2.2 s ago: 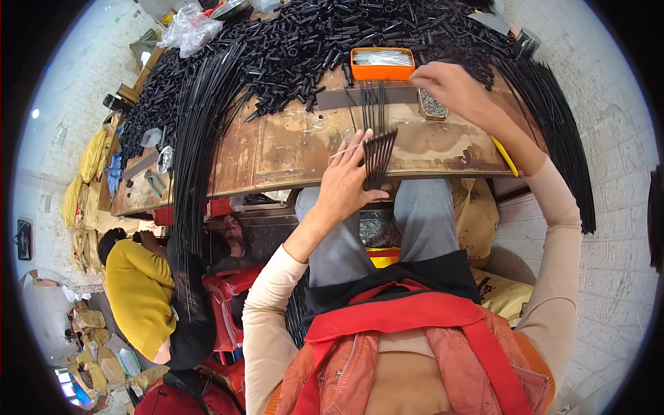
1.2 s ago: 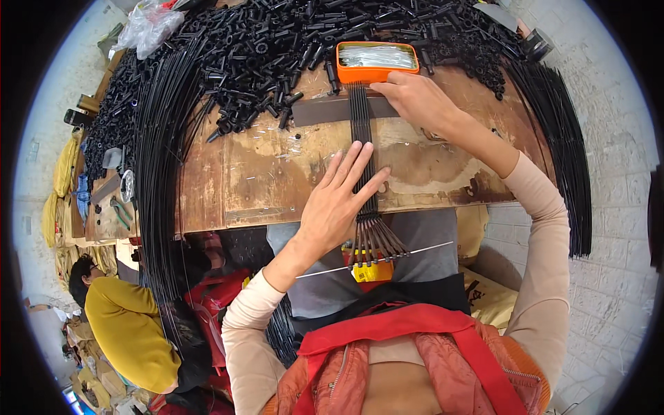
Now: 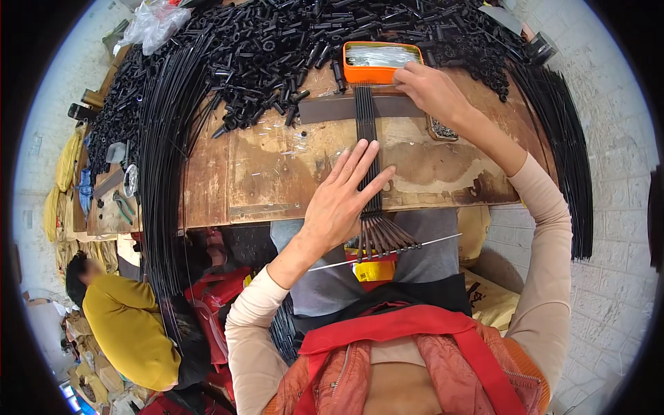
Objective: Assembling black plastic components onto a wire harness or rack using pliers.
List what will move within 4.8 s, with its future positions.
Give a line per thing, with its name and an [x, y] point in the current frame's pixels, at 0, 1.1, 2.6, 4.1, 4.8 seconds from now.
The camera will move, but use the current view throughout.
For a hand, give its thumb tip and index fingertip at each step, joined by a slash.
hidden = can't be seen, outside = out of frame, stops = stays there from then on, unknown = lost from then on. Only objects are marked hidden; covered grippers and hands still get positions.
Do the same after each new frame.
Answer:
bundle of black umbrella ribs: [369, 174] [373, 194] [372, 232] [375, 226] [422, 168]
thin silver wire: [384, 253] [381, 298] [364, 364] [377, 348] hidden
left hand: [356, 205]/[393, 165] [358, 203]/[397, 173] [356, 212]/[393, 182] [354, 213]/[397, 180] [379, 120]/[395, 124]
right hand: [403, 86]/[400, 79] [392, 54]/[392, 51] [398, 92]/[394, 86] [403, 94]/[390, 79] [492, 166]/[430, 145]

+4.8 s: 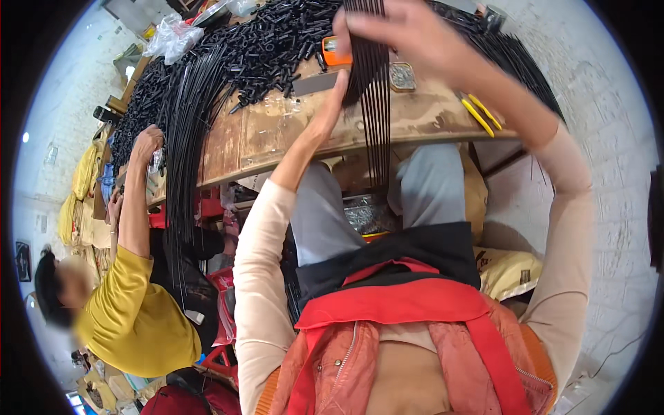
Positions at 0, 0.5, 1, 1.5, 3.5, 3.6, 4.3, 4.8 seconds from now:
bundle of black umbrella ribs: [371, 88] [360, 88] [398, 160] [378, 161] [388, 248] [388, 249] [384, 242] [382, 240]
black plastic flanged sleeve: hidden hidden hidden hidden [288, 130] [279, 151] [305, 181] [307, 189]
left hand: [345, 76]/[363, 85] [352, 115]/[348, 112] [406, 172]/[404, 150] [374, 236]/[376, 223] [351, 124]/[352, 125] [320, 140]/[325, 144] [314, 168]/[320, 167] [325, 176]/[328, 173]
right hand: [350, 23]/[342, 41] [396, 87]/[383, 26] [409, 86]/[395, 112] [375, 185]/[372, 194] [364, 203]/[360, 202] stops

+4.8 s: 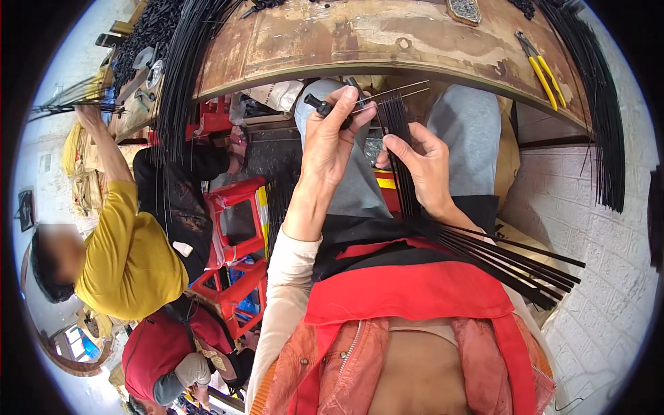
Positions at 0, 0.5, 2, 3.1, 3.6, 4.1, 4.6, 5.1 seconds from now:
black plastic flanged sleeve: [322, 107] [320, 106] [320, 107] [322, 109] [327, 108] [337, 109] [340, 114] [362, 67]
black plastic tube hub: [353, 87] [357, 89] [360, 88] [360, 87] [364, 86] [370, 86] [372, 89] hidden
left hand: [347, 93]/[352, 92] [351, 93]/[355, 79] [354, 95]/[359, 86] [359, 104]/[360, 87] [364, 104]/[361, 83] [366, 103]/[374, 93] [366, 105]/[390, 103] [390, 64]/[403, 66]
right hand: [387, 139]/[386, 137] [388, 137]/[386, 135] [387, 136]/[386, 136] [383, 130]/[377, 125] [387, 128]/[382, 128] [392, 129]/[382, 124] [394, 131]/[378, 120] [392, 132]/[376, 115]

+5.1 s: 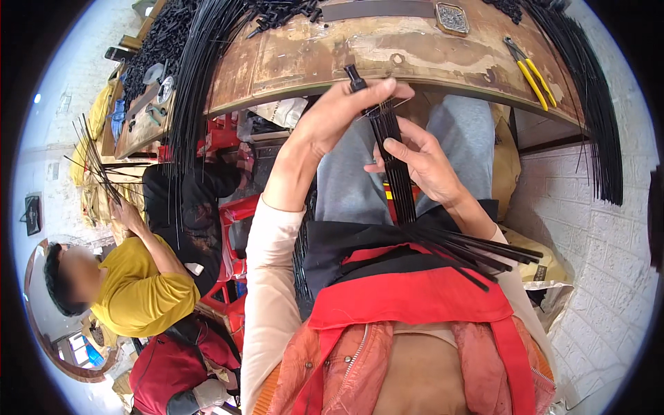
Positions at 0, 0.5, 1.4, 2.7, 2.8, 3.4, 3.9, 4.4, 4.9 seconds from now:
bundle of black umbrella ribs: [400, 187] [398, 180] [399, 184] [398, 183] [397, 181] [361, 152] [359, 142] stops
black plastic flanged sleeve: [358, 83] [356, 80] [361, 79] [359, 83] [357, 84] [328, 76] [321, 71] [310, 77] [321, 60]
left hand: [382, 78]/[395, 79] [359, 85]/[365, 79] [363, 87]/[356, 72] [363, 110]/[349, 71] [361, 110]/[356, 76] [335, 125]/[328, 91] [326, 104]/[332, 86] [314, 105]/[324, 91] [313, 95]/[337, 88]

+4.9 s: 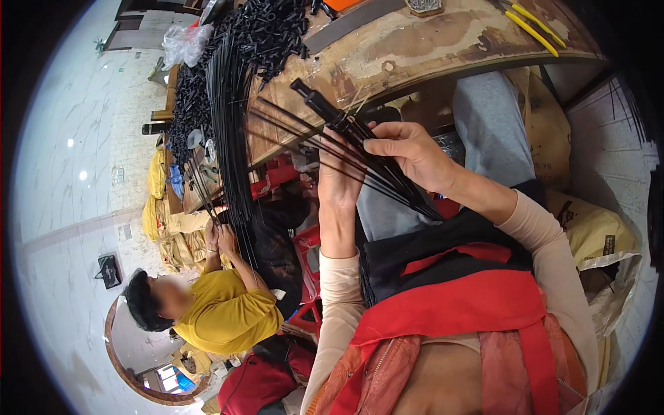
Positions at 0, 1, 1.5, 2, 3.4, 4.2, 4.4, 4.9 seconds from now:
bundle of black umbrella ribs: [376, 164] [365, 185] [364, 185] [363, 184] [387, 141] [378, 157] stops
yellow-handled pliers: [529, 24] [529, 24] [529, 24] [529, 24] [532, 28] [467, 149] [477, 149] [463, 144]
black plastic flanged sleeve: [316, 102] [313, 119] [311, 119] [309, 123] [380, 103] [370, 114] [378, 112] [375, 113]
left hand: [326, 133]/[346, 117] [344, 151]/[341, 139] [352, 143]/[346, 138] [350, 143]/[349, 135] [424, 137]/[423, 123] [416, 150]/[427, 123] [419, 147]/[428, 121] [418, 154]/[428, 123]
right hand: [371, 147]/[362, 142] [366, 159]/[363, 147] [363, 158]/[368, 145] [364, 158]/[365, 148] [525, 23]/[520, 28] [482, 161]/[455, 134] [499, 148]/[464, 123] [488, 142]/[448, 116]

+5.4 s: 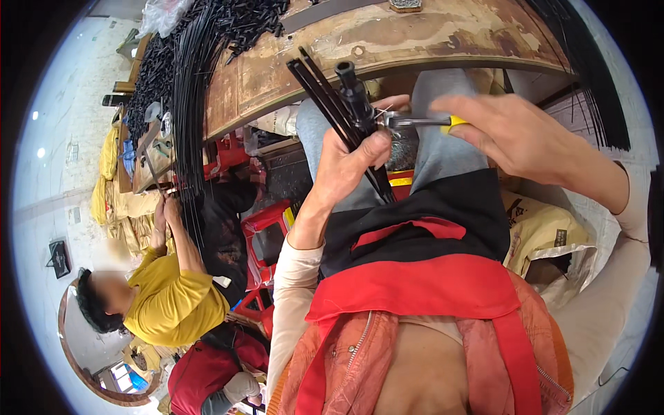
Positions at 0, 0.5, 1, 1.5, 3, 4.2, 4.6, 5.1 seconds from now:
bundle of black umbrella ribs: [344, 127] [335, 132] [321, 137] [314, 138] [321, 134] [324, 144] [330, 130] [328, 122]
yellow-handled pliers: [434, 121] [421, 145] [394, 162] [374, 150] [384, 117] [394, 161] [403, 149] [399, 142]
black plastic flanged sleeve: [354, 90] [343, 90] [329, 96] [316, 97] [318, 90] [336, 111] [337, 87] [336, 81]
left hand: [392, 133]/[398, 101] [373, 134]/[385, 100] [348, 138]/[368, 99] [342, 136]/[360, 142] [349, 126]/[355, 138] [360, 142]/[358, 147] [356, 126]/[359, 143] [353, 114]/[371, 91]
right hand: [467, 142]/[451, 114] [456, 149]/[449, 133] [436, 184]/[436, 171] [398, 154]/[403, 166] [438, 119]/[387, 84] [432, 187]/[421, 152] [428, 184]/[417, 155] [421, 175]/[411, 153]

